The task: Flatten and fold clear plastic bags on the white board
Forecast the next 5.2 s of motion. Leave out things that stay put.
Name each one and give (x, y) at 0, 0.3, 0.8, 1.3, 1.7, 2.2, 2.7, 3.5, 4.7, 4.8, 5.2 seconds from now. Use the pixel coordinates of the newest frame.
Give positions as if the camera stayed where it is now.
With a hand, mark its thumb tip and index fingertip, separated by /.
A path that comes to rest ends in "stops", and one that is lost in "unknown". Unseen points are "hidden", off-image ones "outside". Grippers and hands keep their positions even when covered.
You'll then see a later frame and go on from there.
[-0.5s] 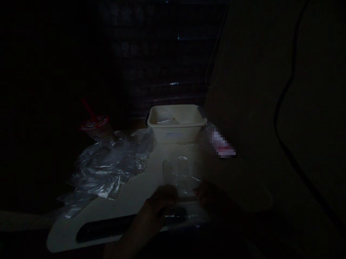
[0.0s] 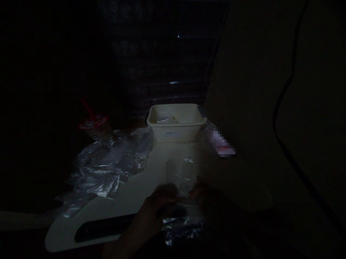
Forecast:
clear plastic bag: (183, 198) (183, 200) (187, 189) (186, 183) (186, 182) (185, 181) (189, 179) (189, 179) (185, 181) (185, 182) (184, 176)
left hand: (174, 207)/(179, 204) (170, 206)/(178, 202) (167, 188)/(172, 190) (169, 180)/(169, 173) (166, 185)/(166, 179) (168, 202)/(165, 187) (178, 203)/(170, 187) (191, 199)/(182, 183) (166, 199)/(167, 184) (163, 196)/(165, 183) (162, 192)/(165, 175)

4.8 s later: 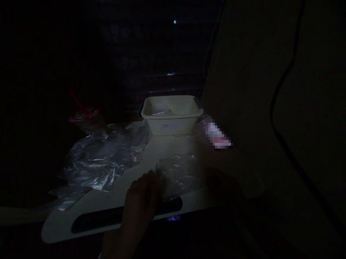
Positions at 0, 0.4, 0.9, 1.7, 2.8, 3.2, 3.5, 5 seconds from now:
clear plastic bag: (181, 173) (180, 168) (177, 168) (177, 170) (179, 169) (177, 169) (184, 164) (168, 152)
left hand: (159, 188)/(161, 175) (158, 183)/(161, 168) (160, 177)/(165, 162) (177, 179)/(165, 162) (174, 178)/(171, 159) (177, 190)/(187, 182) (177, 180)/(182, 179) (158, 148)/(160, 152)
right hand: (208, 178)/(205, 170) (201, 176)/(199, 166) (194, 174)/(194, 162) (186, 172)/(184, 157) (188, 160)/(185, 148) (192, 157)/(188, 145) (198, 146)/(190, 141) (179, 144)/(178, 148)

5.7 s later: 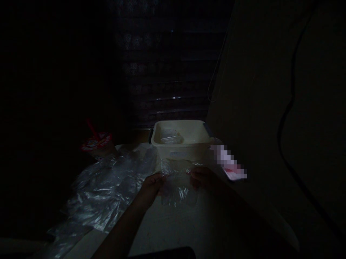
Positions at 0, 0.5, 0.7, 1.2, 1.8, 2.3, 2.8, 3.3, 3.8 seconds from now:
clear plastic bag: (178, 183) (177, 188) (179, 187) (182, 188) (174, 188) (174, 188) (178, 190) (183, 191) (174, 192)
left hand: (168, 178)/(167, 184) (165, 183)/(167, 182) (162, 183)/(165, 184) (170, 182)/(173, 168) (170, 196)/(172, 177) (169, 196)/(174, 178) (173, 195)/(175, 178) unknown
right hand: (191, 174)/(192, 182) (193, 176)/(192, 179) (194, 176)/(194, 180) (199, 171)/(193, 167) (173, 198)/(171, 178) (172, 200)/(172, 178) (181, 196)/(181, 176) (193, 189)/(193, 175) (167, 200)/(169, 178)

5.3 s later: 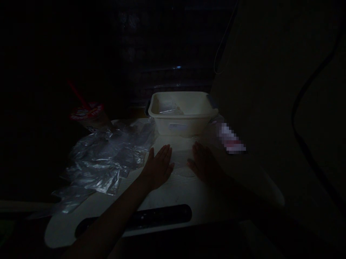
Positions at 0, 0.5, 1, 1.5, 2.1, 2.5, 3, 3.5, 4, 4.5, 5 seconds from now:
clear plastic bag: (181, 161) (181, 162) (181, 164) (182, 162) (182, 163) (173, 165) (168, 150) (169, 152) (167, 152) stops
left hand: (172, 165)/(173, 151) (173, 165)/(174, 150) (174, 165)/(173, 149) (174, 165)/(173, 149) (174, 166)/(173, 150) (169, 154)/(172, 152) (165, 150)/(168, 148) (167, 154)/(168, 148) (165, 153)/(166, 144) (166, 151)/(166, 143) (163, 150)/(165, 142)
right hand: (188, 162)/(192, 148) (190, 149)/(187, 144) (185, 156)/(189, 152) (183, 150)/(188, 151) (192, 151)/(193, 155) (179, 151)/(175, 150) (177, 138)/(174, 143) (178, 141)/(179, 133) (178, 145)/(178, 145) (179, 141)/(179, 142) (174, 147)/(177, 157)

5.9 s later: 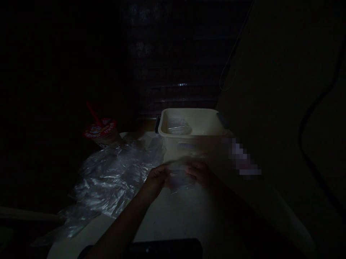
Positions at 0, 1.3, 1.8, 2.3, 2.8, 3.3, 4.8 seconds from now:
clear plastic bag: (180, 177) hidden (182, 175) (182, 179) (184, 185) (183, 181) (181, 184)
right hand: (185, 170)/(186, 174) (178, 183)/(175, 166) (185, 170)/(181, 162) (186, 168)/(186, 170) (186, 165)/(185, 159) (184, 173)/(182, 165) (182, 178)/(180, 173)

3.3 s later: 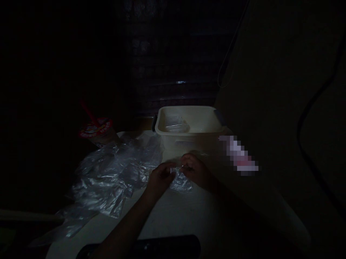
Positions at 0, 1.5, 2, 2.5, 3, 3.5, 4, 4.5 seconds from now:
clear plastic bag: (181, 179) (179, 182) (179, 172) (176, 115) (174, 121) (174, 125) (174, 127) (173, 119)
left hand: (174, 174)/(175, 166) (176, 174)/(173, 173) (163, 164)/(164, 160) (150, 126)/(152, 125) (166, 120)/(169, 122) (166, 119)/(171, 121) (167, 120)/(170, 122) (161, 115)/(167, 115)
right hand: (181, 171)/(180, 163) (179, 176)/(178, 171) (187, 167)/(184, 161) (180, 98)/(180, 101) unknown

